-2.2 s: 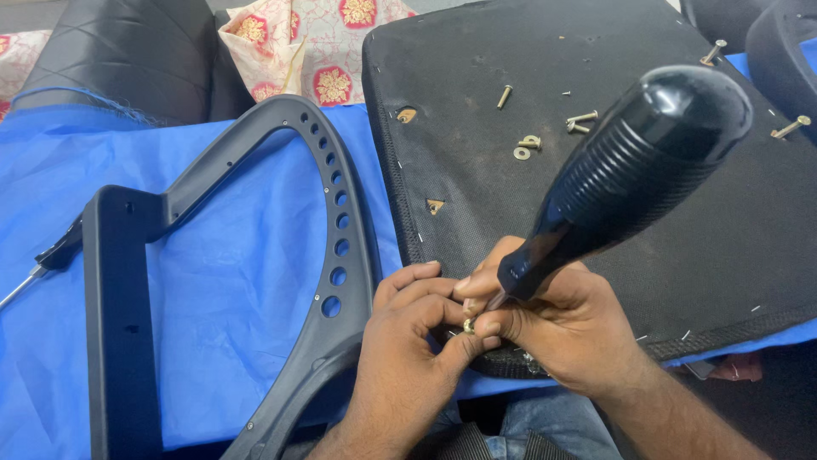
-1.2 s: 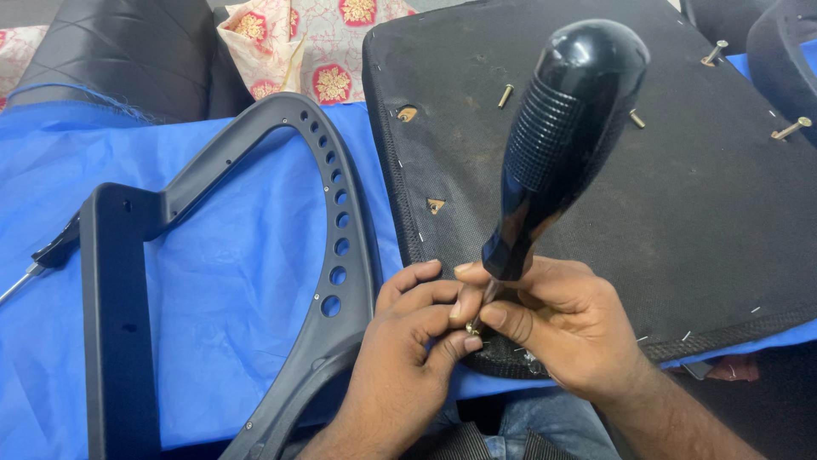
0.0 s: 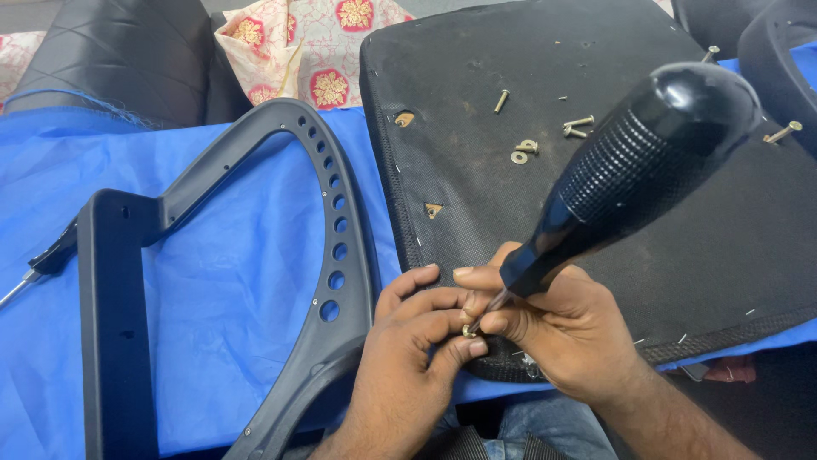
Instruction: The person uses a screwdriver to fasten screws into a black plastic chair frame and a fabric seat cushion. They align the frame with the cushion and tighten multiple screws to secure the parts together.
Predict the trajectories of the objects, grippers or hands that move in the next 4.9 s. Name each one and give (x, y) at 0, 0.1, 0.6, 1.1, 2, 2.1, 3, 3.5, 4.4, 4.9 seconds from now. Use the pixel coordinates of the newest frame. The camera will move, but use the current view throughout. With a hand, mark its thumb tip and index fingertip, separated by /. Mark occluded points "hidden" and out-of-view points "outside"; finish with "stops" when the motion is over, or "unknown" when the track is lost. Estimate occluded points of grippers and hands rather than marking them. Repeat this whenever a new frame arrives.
black-handled screwdriver: (600, 198) (596, 185) (633, 199) (532, 180) (555, 174) (552, 174) (581, 183) (547, 168) (624, 164) (682, 113)
brass-colored screw: (467, 331) (469, 332) (467, 330) (465, 327) (470, 326) (470, 328) (469, 330) (466, 329) (469, 329) (529, 245)
left hand: (482, 349)/(482, 327) (480, 348)/(481, 326) (479, 343)/(469, 327) (478, 335)/(463, 328) (479, 337)/(478, 324) (483, 343)/(471, 325) (495, 341)/(470, 330) (482, 335)/(459, 326) (496, 338)/(466, 324) (527, 261)/(504, 258)
right hand: (491, 321)/(466, 285) (494, 316)/(467, 278) (484, 327)/(466, 276) (482, 334)/(463, 293) (478, 322)/(458, 288) (488, 310)/(468, 287) (482, 315)/(462, 311) (485, 322)/(473, 295) (505, 301)/(484, 266) (657, 177)/(643, 193)

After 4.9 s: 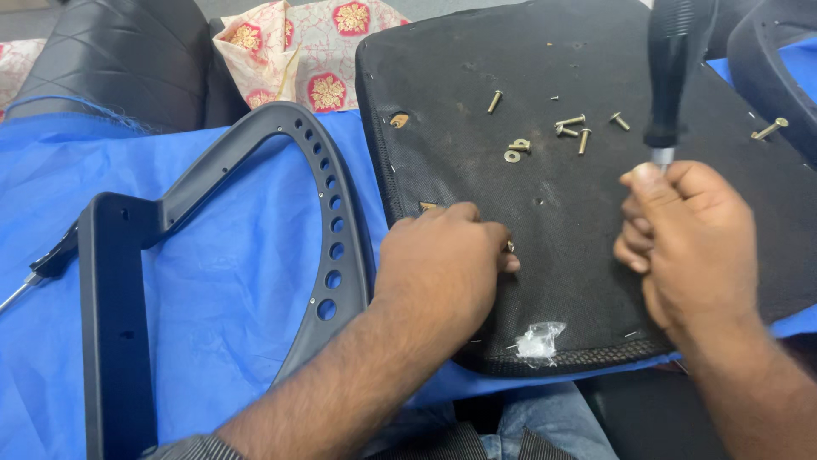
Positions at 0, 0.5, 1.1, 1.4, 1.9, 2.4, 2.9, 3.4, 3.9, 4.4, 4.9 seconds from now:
black-handled screwdriver: (668, 109) (753, 108) outside (807, 120) (769, 147) outside outside outside outside outside outside
black fabric seat cushion: (581, 181) (558, 173) (577, 182) (555, 179) (532, 177) (519, 159) stops
brass-colored screw: (509, 247) (529, 140) (515, 130) stops
brass-colored screw: hidden hidden outside outside outside outside (787, 192) (790, 197) (773, 192) stops
left hand: (517, 262)/(495, 259) (527, 156)/(507, 150) (509, 140)/(477, 117) (483, 135)/(456, 139) (544, 121)/(514, 129) (704, 189)/(691, 175) (762, 230)/(749, 219) (781, 247)/(750, 228) (776, 239)/(748, 229) (778, 237)/(751, 226) (764, 243)/(741, 229)
right hand: (645, 173)/(633, 190) outside/(794, 149) (806, 144)/(757, 175) (788, 158)/(733, 186) (772, 174)/(734, 196) outside/(816, 180) outside outside outside/(804, 177) outside/(816, 173) outside

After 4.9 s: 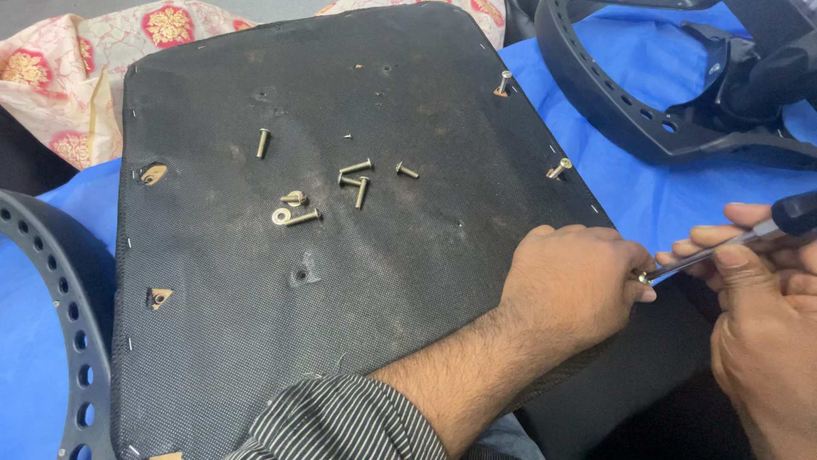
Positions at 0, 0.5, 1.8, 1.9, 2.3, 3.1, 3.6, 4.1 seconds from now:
black-handled screwdriver: (768, 227) (771, 226) (777, 238) (773, 231) (735, 213) (766, 217) (757, 224) (754, 239)
left hand: (653, 299)/(633, 276) (655, 298)/(636, 271) (672, 309)/(658, 256) (666, 297)/(635, 277) (639, 292)/(628, 278) (645, 299)/(633, 279) (655, 298)/(625, 284) (655, 299)/(629, 282)
right hand: (727, 242)/(739, 215) (728, 234)/(734, 220) (690, 256)/(730, 248) (678, 254)/(716, 251) (665, 252)/(694, 251) (694, 243)/(714, 226) (692, 247)/(702, 222) (690, 240)/(701, 235)

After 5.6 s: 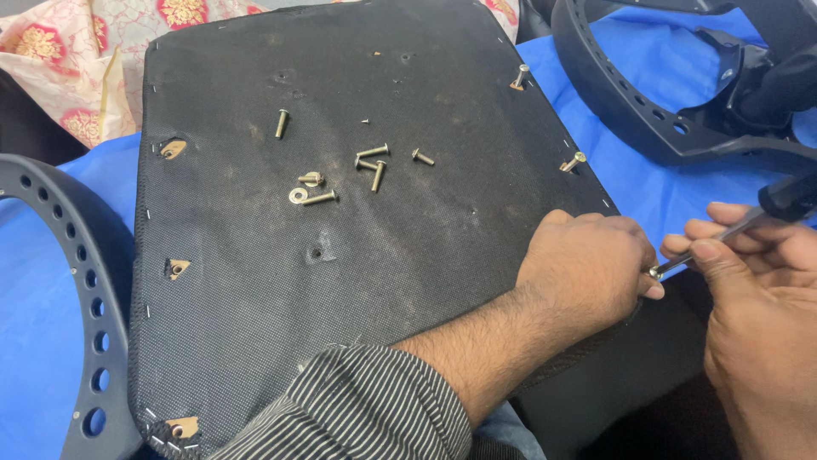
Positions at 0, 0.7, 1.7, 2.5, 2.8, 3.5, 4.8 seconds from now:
black-handled screwdriver: (763, 211) (782, 230) (796, 243) (801, 229) (793, 234) (665, 217) (659, 77)
brass-colored screw: (654, 272) (652, 272) (651, 275) (655, 270) (622, 260) (398, 174) (391, 203)
left hand: (664, 295)/(640, 275) (664, 292)/(637, 276) (663, 295)/(632, 277) (672, 291)/(640, 276) (622, 267)/(614, 256) (388, 181)/(378, 171) (590, 167)/(574, 154)
right hand: (706, 232)/(728, 208) (710, 244)/(731, 226) (714, 240)/(726, 219) (728, 232)/(751, 205) (744, 218)/(769, 198) (604, 223)/(615, 204) (616, 105)/(653, 52)

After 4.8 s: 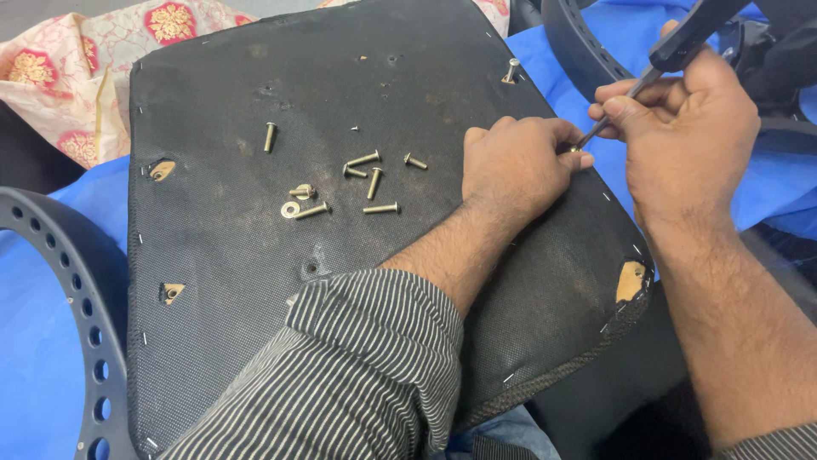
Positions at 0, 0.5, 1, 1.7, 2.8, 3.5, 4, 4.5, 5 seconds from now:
black-handled screwdriver: (664, 61) (651, 60) (683, 57) (677, 50) (692, 48) (685, 52) (680, 53) (689, 57) (691, 55)
brass-colored screw: (574, 149) (581, 148) (588, 147) (592, 148) (585, 150) (591, 149) stops
right hand: (618, 94)/(656, 35) (593, 124)/(605, 100) (609, 118)/(617, 98) (599, 116)/(618, 94) (611, 110)/(626, 86) (624, 116)/(633, 79) (597, 112)/(621, 92) (628, 113)/(633, 87) (609, 113)/(631, 90)

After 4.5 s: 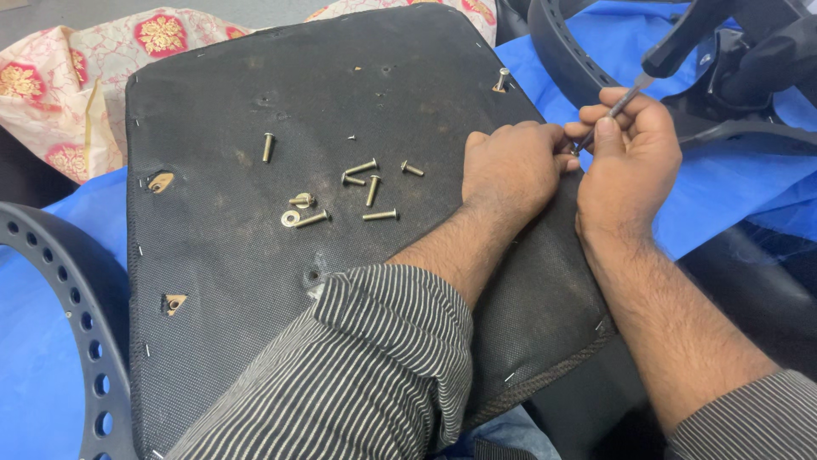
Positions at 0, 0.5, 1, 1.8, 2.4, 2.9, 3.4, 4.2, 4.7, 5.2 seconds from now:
black-handled screwdriver: (656, 66) (658, 64) (690, 86) (651, 62) (540, 12) (538, 10) (543, 11) (536, 15) stops
left hand: (577, 161)/(558, 149) (573, 158)/(558, 150) (561, 152)/(551, 144) (449, 129)/(449, 122) (508, 79)/(498, 66) (512, 77)/(498, 69) (509, 82)/(497, 71) stops
right hand: (604, 119)/(607, 95) (586, 119)/(605, 97) (623, 112)/(636, 88) (580, 104)/(587, 89) (523, 36)/(530, 5) (520, 41)/(523, 10) (515, 44)/(525, 14) (517, 42)/(530, 3) (506, 50)/(520, 15) (516, 40)/(528, 15)

